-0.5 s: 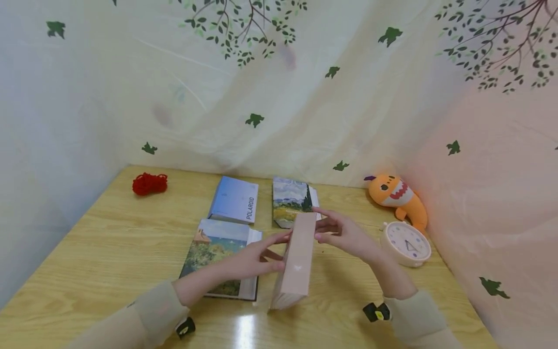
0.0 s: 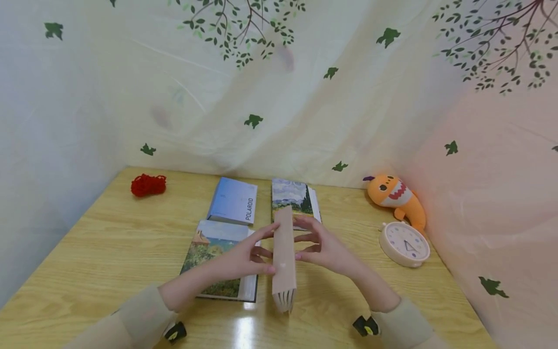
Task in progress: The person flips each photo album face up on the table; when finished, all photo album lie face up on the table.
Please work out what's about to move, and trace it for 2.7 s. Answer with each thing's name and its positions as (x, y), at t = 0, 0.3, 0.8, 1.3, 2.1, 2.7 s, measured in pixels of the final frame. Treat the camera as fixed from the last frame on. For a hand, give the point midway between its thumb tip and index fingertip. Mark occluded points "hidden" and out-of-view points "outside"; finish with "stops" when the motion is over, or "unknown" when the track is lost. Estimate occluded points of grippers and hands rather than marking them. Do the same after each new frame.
pink photo album: (283, 260) (278, 260) (281, 260) (293, 259) (299, 264) (302, 266)
right hand: (295, 235) (289, 247) (287, 252) (295, 250) (298, 257) (304, 263)

